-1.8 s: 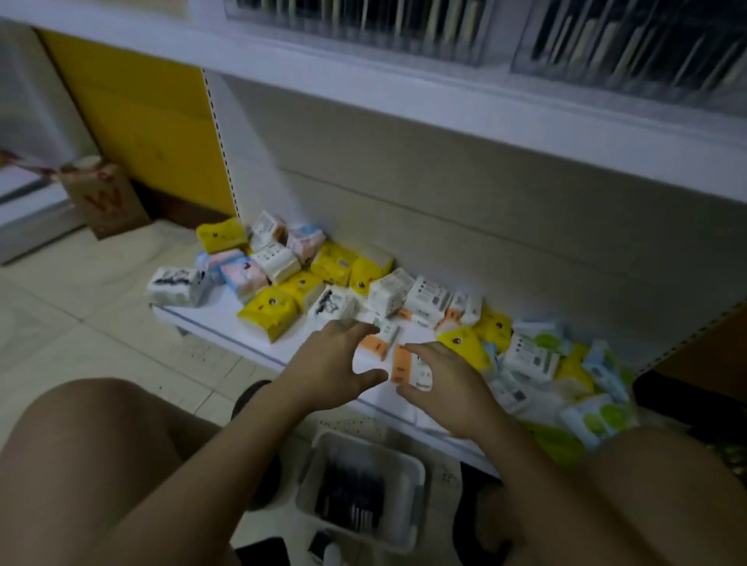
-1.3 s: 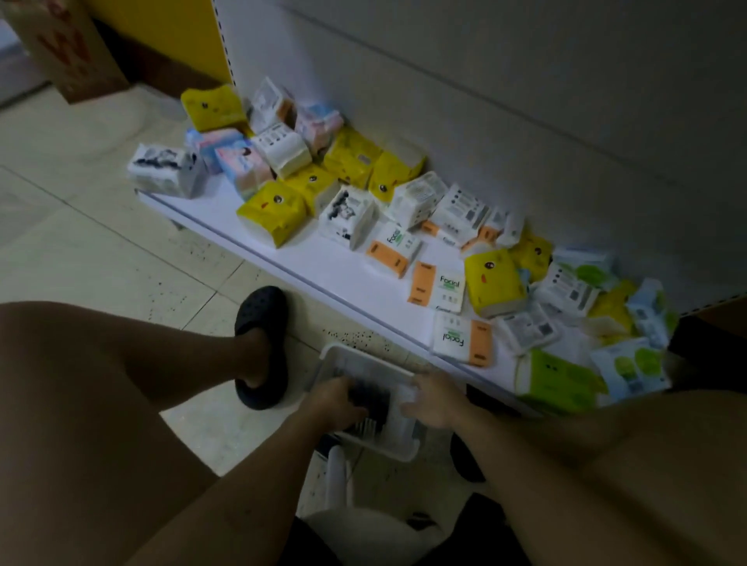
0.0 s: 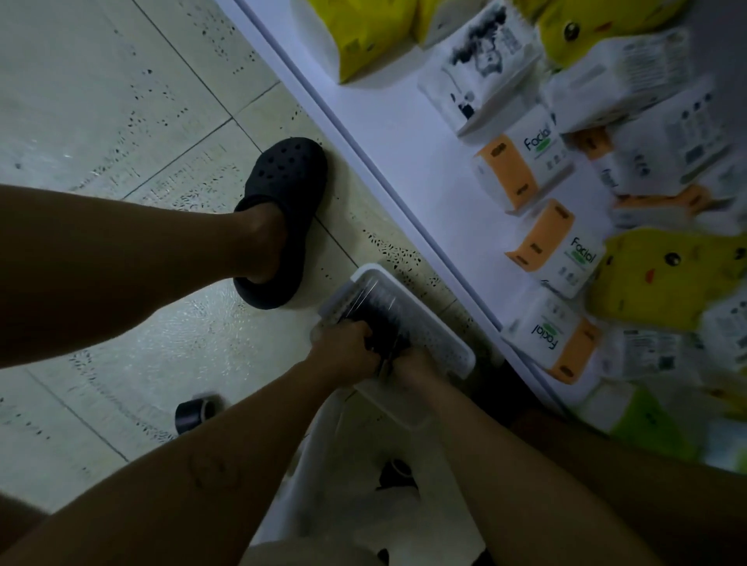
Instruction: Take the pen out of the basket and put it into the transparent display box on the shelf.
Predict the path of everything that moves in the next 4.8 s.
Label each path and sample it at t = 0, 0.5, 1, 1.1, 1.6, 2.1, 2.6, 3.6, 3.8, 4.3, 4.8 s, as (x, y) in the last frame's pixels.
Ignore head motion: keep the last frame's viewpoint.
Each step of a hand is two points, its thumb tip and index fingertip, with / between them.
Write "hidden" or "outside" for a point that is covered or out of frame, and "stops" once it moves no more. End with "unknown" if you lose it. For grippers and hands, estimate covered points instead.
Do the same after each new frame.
black pen with clear cap: hidden hidden (386, 314) (390, 310) (511, 341) hidden hidden hidden hidden hidden hidden
black pen with clear cap: hidden (395, 345) (427, 368) (437, 371) (552, 371) hidden hidden hidden hidden hidden hidden
left hand: (378, 351)/(372, 342) (377, 328)/(371, 338) (385, 328)/(383, 330) (386, 327)/(394, 328) (512, 402)/(658, 301) unknown
right hand: (404, 360)/(400, 366) (396, 350)/(408, 364) (421, 377)/(413, 372) (429, 391)/(434, 383) (552, 416)/(670, 336) unknown

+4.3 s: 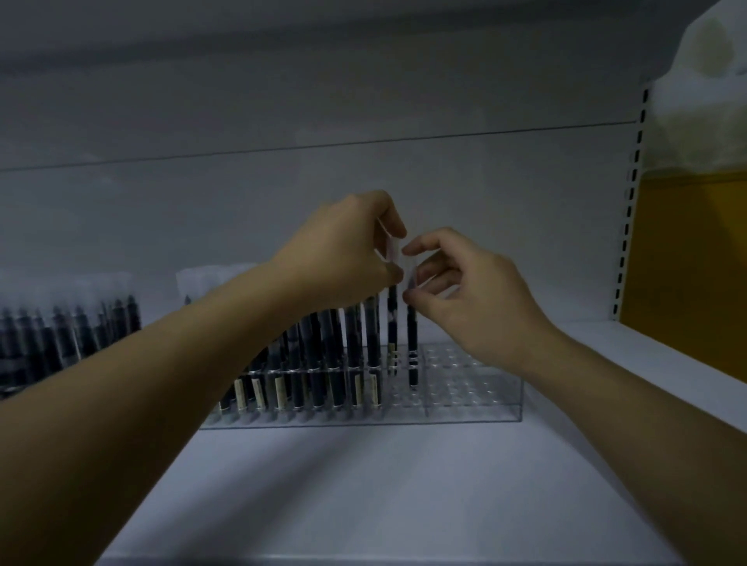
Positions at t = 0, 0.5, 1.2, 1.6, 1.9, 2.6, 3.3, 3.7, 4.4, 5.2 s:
black pen with clear cap: (392, 309) (392, 323) (386, 329) stops
left hand: (405, 270)/(404, 232) (400, 269)/(391, 249) (384, 350)/(385, 245) outside outside outside outside outside outside outside
right hand: (401, 293)/(402, 254) (403, 293)/(397, 248) (379, 356)/(397, 243) outside/(136, 560) outside outside outside outside outside outside

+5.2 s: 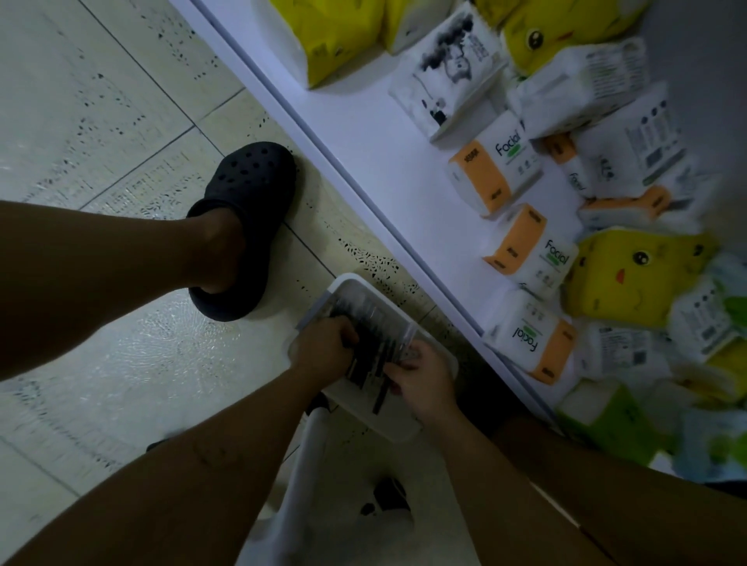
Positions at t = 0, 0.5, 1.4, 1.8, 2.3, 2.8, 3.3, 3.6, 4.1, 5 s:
black pen with clear cap: (393, 371) (423, 352) hidden hidden hidden hidden hidden hidden hidden hidden
left hand: (349, 345)/(355, 338) (400, 349)/(432, 271) unknown
right hand: (383, 363)/(391, 347) (418, 355)/(437, 318) unknown

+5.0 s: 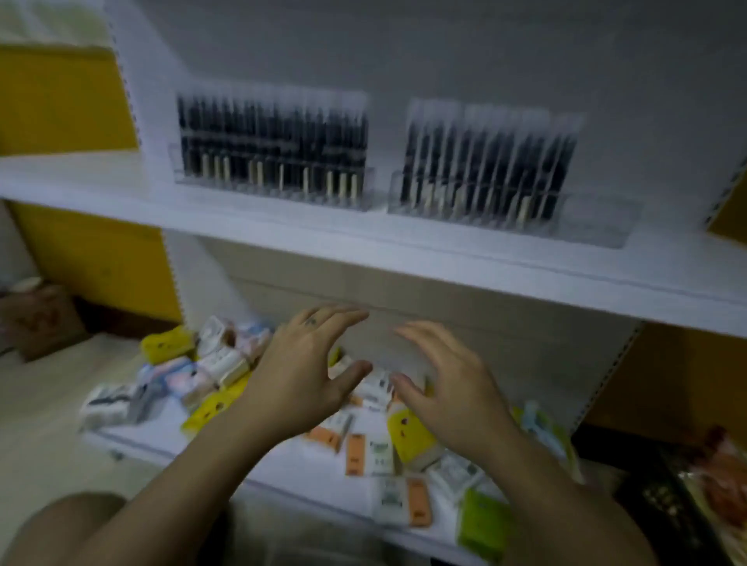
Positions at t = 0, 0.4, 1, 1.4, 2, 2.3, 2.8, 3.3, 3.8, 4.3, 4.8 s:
black pen with clear cap: hidden hidden hidden hidden hidden hidden outside (318, 442) (453, 249) (570, 123) (576, 127)
black pen with clear cap: hidden hidden hidden hidden hidden outside (333, 564) (348, 449) (489, 257) (613, 108) (596, 128)
left hand: (370, 362)/(366, 311) (328, 493)/(316, 457) outside outside outside outside outside/(293, 509) (325, 423)/(314, 385) (477, 206)/(471, 154) (597, 80)/(610, 21) (599, 80)/(611, 40)
right hand: (390, 371)/(391, 325) (342, 506)/(346, 465) outside outside outside outside (320, 560)/(308, 513) (334, 429)/(330, 389) (491, 226)/(513, 150) (625, 67)/(657, 1) (606, 94)/(634, 45)

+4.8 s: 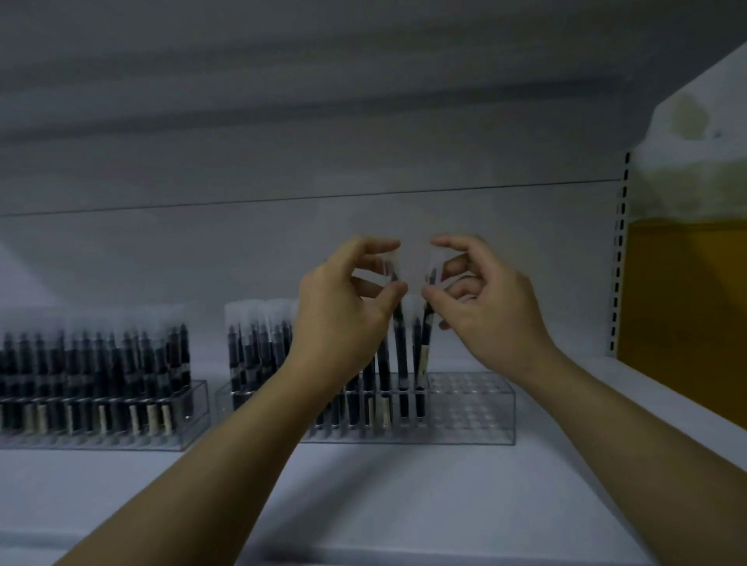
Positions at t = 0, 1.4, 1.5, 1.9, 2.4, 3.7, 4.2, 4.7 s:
black pen with clear cap: (399, 327) (398, 365) stops
black pen with clear cap: (428, 317) (418, 366) stops
left hand: (405, 278)/(400, 242) (399, 337)/(395, 286) (395, 344)/(390, 279) (344, 421)/(340, 345) outside outside outside outside
right hand: (424, 283)/(430, 239) (411, 347)/(405, 287) (408, 352)/(409, 274) (367, 448)/(369, 339) outside outside outside outside

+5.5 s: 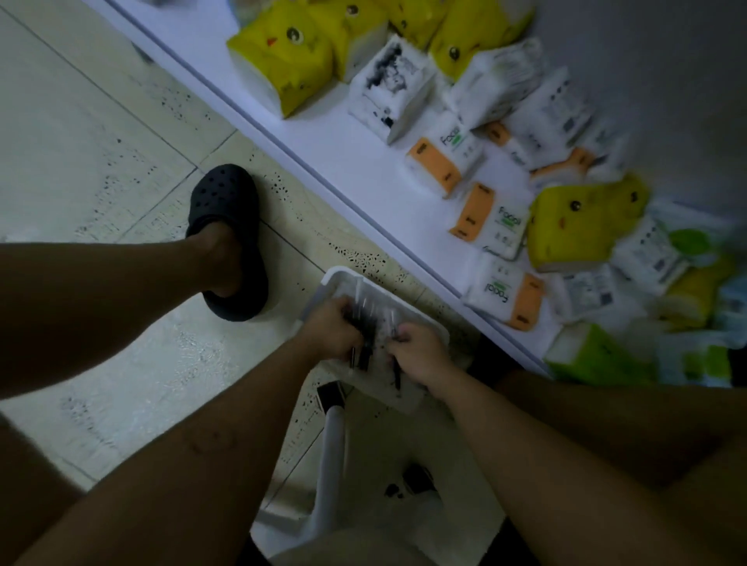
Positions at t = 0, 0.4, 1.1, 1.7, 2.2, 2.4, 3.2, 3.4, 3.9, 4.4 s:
black pen with clear cap: (356, 321) (378, 304) hidden hidden hidden hidden hidden hidden hidden hidden
black pen with clear cap: (396, 352) (423, 332) hidden hidden hidden hidden hidden hidden hidden hidden
left hand: (361, 341)/(363, 314) (400, 303)/(389, 284) unknown
right hand: (388, 344)/(391, 351) (416, 305)/(426, 316) unknown

